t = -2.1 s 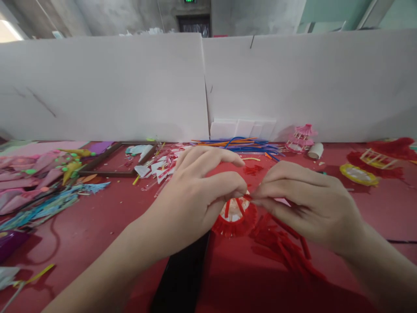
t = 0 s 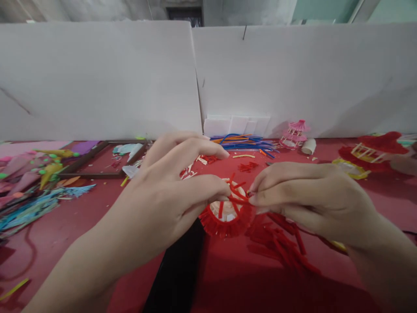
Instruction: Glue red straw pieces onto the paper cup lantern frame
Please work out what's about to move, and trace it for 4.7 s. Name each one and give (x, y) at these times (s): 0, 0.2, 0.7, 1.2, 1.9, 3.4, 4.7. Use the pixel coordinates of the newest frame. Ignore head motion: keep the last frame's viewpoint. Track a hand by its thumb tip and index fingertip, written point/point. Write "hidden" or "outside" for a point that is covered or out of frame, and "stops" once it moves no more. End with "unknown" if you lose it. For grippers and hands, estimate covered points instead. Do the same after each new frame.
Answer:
left hand: (210, 187)/(223, 199) (220, 191)/(227, 203) (220, 185)/(222, 166) (221, 194)/(225, 173) (223, 192)/(226, 177) (217, 186)/(231, 178) (222, 187)/(229, 169)
right hand: (265, 199)/(255, 217) (267, 200)/(259, 219) (263, 210)/(262, 219) (252, 211)/(249, 214) (257, 203)/(249, 209) (236, 187)/(238, 196) (231, 187)/(233, 187)

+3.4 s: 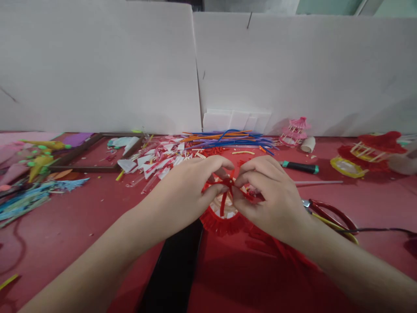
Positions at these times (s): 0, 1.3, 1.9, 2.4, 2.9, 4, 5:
left hand: (217, 183)/(231, 174) (221, 183)/(230, 165) (222, 185)/(231, 165) (227, 186)/(231, 164) (231, 186)/(233, 162) (230, 186)/(233, 162) (207, 155)/(216, 154)
right hand: (236, 184)/(238, 193) (231, 184)/(232, 183) (251, 207)/(250, 204) (250, 206)/(250, 209) (248, 213)/(249, 211) (250, 199)/(245, 201) (277, 188)/(286, 194)

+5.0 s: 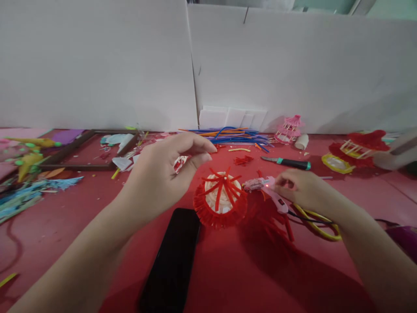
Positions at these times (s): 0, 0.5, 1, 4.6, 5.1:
pink hot glue gun: (266, 186) (270, 183) (285, 167) (286, 215) (286, 216)
left hand: (205, 154)/(213, 153) (202, 224)/(190, 171) (200, 228)/(197, 186) (208, 211)/(208, 182) (208, 215)/(209, 182)
right hand: (271, 184)/(280, 190) (272, 193)/(281, 196) (280, 180)/(290, 180) (287, 224)/(282, 222) (287, 224)/(282, 225)

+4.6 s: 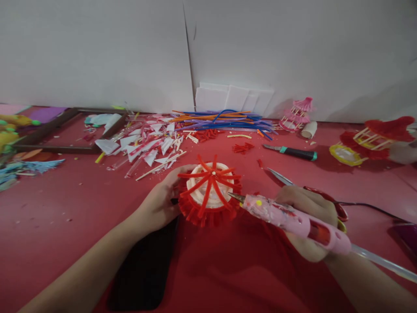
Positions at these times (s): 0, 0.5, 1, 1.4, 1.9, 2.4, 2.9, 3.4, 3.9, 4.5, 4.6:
red fringed lantern frame: (209, 192) (209, 192) (209, 192) (214, 199) stops
pink hot glue gun: (290, 219) (290, 220) (307, 201) (276, 171) (273, 179) (269, 177) stops
red fuzzy straw piece: (224, 183) (224, 183) (224, 180) (228, 188) (230, 185) stops
red fuzzy straw piece: hidden hidden hidden hidden hidden hidden hidden hidden (259, 180) (291, 190) (291, 196)
left hand: (198, 202)/(200, 170) (197, 207)/(201, 170) (201, 204)/(201, 170) (202, 209)/(202, 171) (199, 215)/(204, 167) (188, 149)/(190, 133) (233, 133)/(236, 125) (253, 170)/(251, 161) (255, 181)/(257, 178) (237, 167)/(256, 188) (232, 167)/(252, 192)
right hand: (284, 220)/(279, 219) (285, 221)/(280, 221) (289, 202)/(287, 203) (263, 173)/(285, 193) (273, 186)/(278, 192) (275, 201)/(274, 204) (274, 193)/(273, 204) (275, 205)/(281, 216) (266, 178)/(258, 188) (259, 190)/(268, 197) (260, 198)/(273, 208)

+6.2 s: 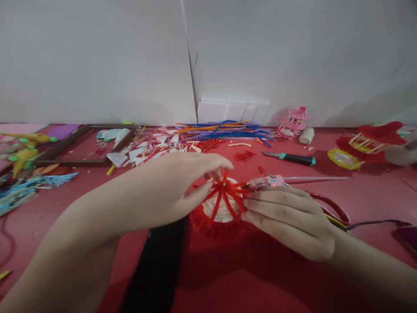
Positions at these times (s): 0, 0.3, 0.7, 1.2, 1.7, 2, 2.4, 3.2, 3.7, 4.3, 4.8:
red fuzzy straw piece: (234, 199) (234, 200) (234, 200) (234, 202) (237, 204) (237, 204) (236, 205) (235, 210) (234, 209) stops
right hand: (258, 219)/(248, 224) (253, 219)/(246, 224) (257, 218)/(244, 220) (246, 214)/(247, 221) (244, 219)/(245, 220) (241, 230)/(242, 219) (246, 219)/(246, 220) (253, 219)/(247, 199) (242, 230)/(242, 219) (255, 218)/(247, 207) (265, 207)/(254, 198)

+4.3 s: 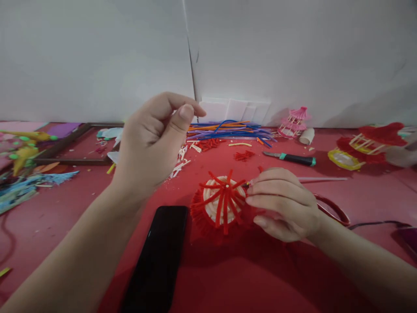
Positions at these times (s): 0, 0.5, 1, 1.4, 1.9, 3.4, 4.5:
left hand: (190, 109)/(203, 114) (211, 134)/(221, 125) (224, 137)/(215, 136) (244, 149)/(233, 146) (182, 119)/(190, 114) (225, 197)/(229, 189) (222, 199)/(221, 190)
right hand: (255, 218)/(247, 207) (265, 207)/(254, 198) (268, 193)/(257, 190) (286, 196)/(271, 194) (286, 193)/(271, 192) (250, 232)/(244, 218) (273, 186)/(275, 189)

